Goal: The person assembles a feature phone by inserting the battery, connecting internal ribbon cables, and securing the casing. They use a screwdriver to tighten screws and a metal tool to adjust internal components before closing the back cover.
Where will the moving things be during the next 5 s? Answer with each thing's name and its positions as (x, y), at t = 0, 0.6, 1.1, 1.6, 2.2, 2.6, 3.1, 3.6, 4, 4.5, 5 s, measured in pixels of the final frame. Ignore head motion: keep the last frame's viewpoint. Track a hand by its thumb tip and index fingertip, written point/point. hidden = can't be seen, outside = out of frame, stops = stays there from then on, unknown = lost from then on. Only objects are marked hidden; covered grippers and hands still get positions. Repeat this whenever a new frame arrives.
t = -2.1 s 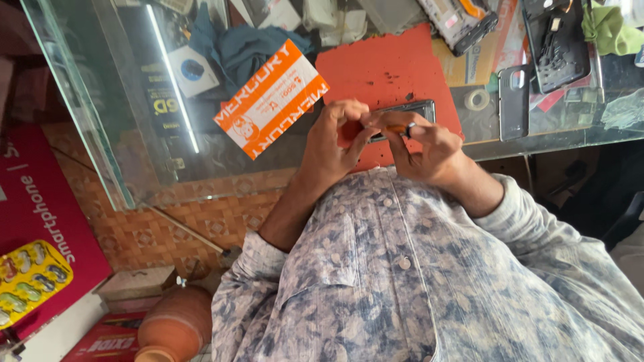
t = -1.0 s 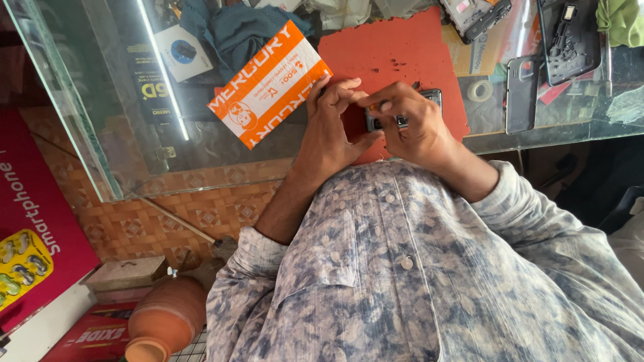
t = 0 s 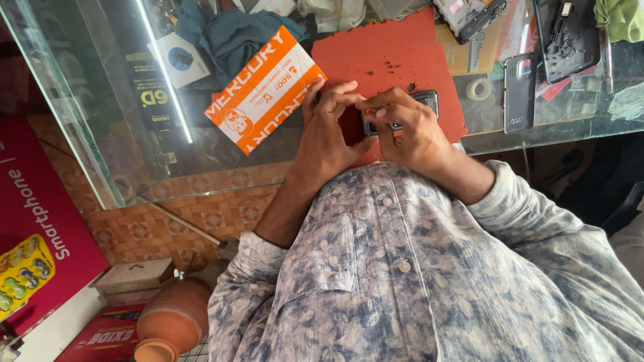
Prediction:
orange precision screwdriver: (371, 112) (512, 65) (502, 83) (438, 126) (422, 127) (408, 109) (403, 103) (402, 99) (404, 95) (405, 99) (399, 99)
left hand: (372, 140)/(356, 99) (368, 85)/(365, 77) (363, 73)/(359, 70) (370, 120)/(351, 103) (381, 124)/(363, 104) (377, 114)/(368, 92) (369, 117)/(371, 89) (380, 76)/(380, 71) (380, 73)/(374, 73) (364, 111)/(358, 101) (371, 111)/(369, 100)
right hand: (368, 117)/(382, 107) (479, 69)/(558, 68) (467, 89)/(547, 80) (416, 127)/(485, 126) (406, 129)/(455, 126) (401, 109)/(426, 108) (401, 105)/(422, 103) (391, 108)/(420, 93) (395, 104)/(421, 90) (388, 106)/(421, 98) (398, 108)/(402, 102)

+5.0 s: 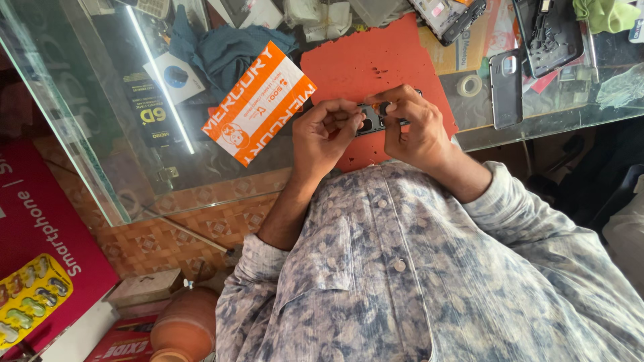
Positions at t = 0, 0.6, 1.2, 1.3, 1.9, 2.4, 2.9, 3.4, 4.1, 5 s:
orange precision screwdriver: (381, 106) (400, 112) (410, 129) (406, 129) (417, 105) (439, 96) (440, 94) (437, 99) (423, 98) (469, 85)
left hand: (357, 118)/(354, 107) (362, 125)/(350, 111) (372, 123)/(355, 107) (372, 122)/(355, 106) (385, 113)/(382, 80) (389, 112)/(408, 77) (415, 139)/(408, 90) (411, 133)/(401, 95) (414, 137)/(401, 100) (397, 139)/(379, 95)
right hand: (382, 114)/(383, 109) (385, 114)/(428, 106) (390, 128)/(445, 129) (390, 131)/(439, 126) (416, 107)/(441, 99) (435, 100)/(461, 90) (423, 101)/(462, 94) (420, 96)/(464, 90) (420, 102)/(449, 92) (445, 92)/(498, 88)

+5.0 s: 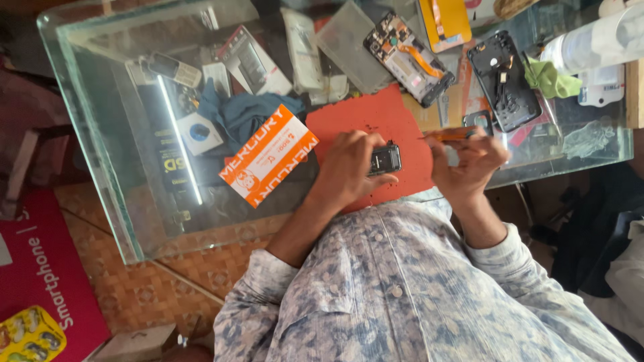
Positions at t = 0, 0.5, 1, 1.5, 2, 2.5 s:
orange precision screwdriver: (451, 135) (455, 141) (442, 153) (426, 177) (420, 175) (422, 170)
left hand: (394, 179)/(377, 141) (368, 133)/(366, 128) (362, 140)/(356, 135) (382, 175)/(368, 161) (390, 172)/(378, 159) (394, 173)/(401, 144)
right hand: (432, 141)/(474, 138) (438, 146)/(480, 142) (425, 159)/(471, 154) (410, 175)/(456, 182) (410, 175)/(440, 176) (420, 172)/(440, 169)

